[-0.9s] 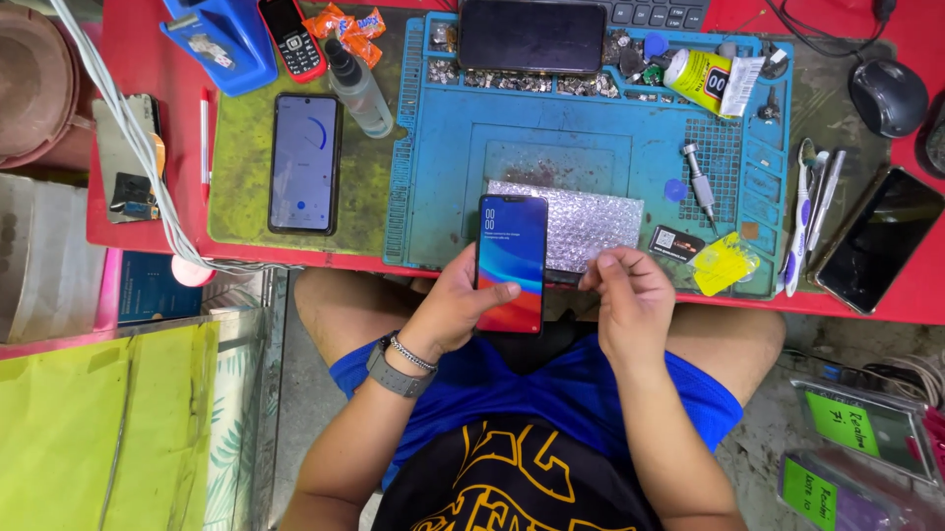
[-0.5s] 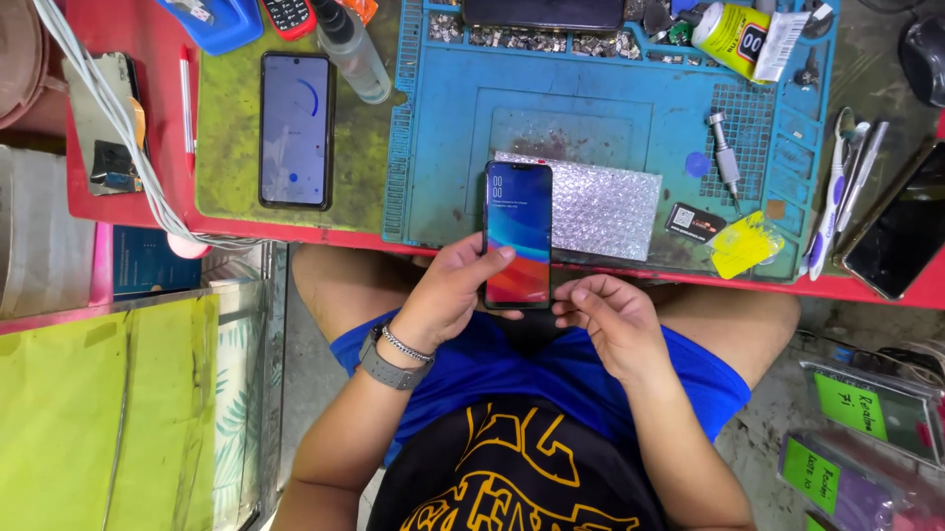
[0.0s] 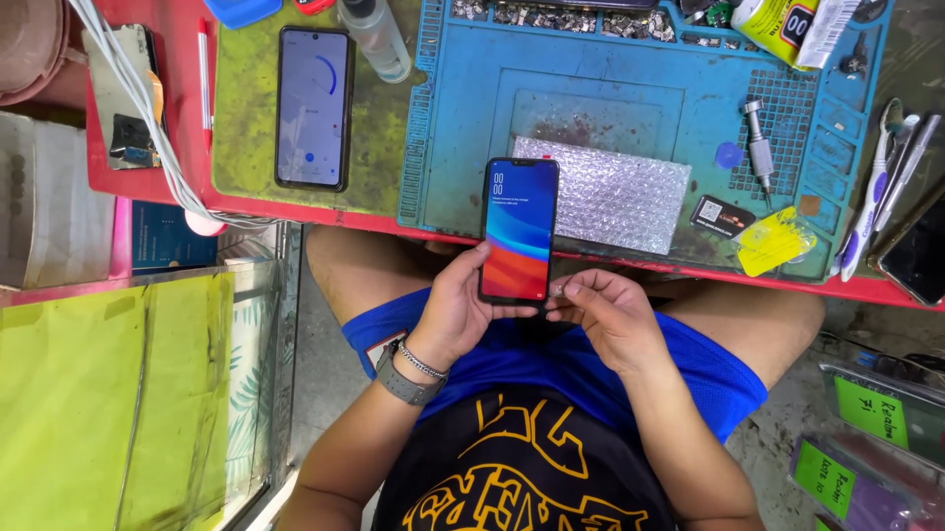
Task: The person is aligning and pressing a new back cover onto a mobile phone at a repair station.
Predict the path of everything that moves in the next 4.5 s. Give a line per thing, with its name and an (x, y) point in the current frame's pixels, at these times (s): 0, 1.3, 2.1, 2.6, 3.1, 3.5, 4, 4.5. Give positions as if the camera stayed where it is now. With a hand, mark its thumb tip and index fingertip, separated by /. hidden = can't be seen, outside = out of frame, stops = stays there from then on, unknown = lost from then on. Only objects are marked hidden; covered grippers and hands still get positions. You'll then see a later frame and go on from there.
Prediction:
smartphone with blue and red wallpaper: (518, 230) (552, 218) (553, 218) (552, 219) (553, 222) (553, 225) (548, 241) (543, 248)
left hand: (492, 239)/(523, 247) (561, 278)/(546, 266) (566, 277)/(543, 267) (572, 279)/(545, 269) (568, 282)/(543, 268) (567, 284)/(543, 269) (566, 287)/(548, 272) (549, 315)/(547, 276)
right hand: (569, 290)/(568, 291) (579, 290)/(578, 289) (577, 289)/(574, 289) (575, 290)/(573, 287) (576, 292)/(577, 291) (574, 296)/(577, 296) (570, 308)/(572, 308) (560, 323)/(559, 325)

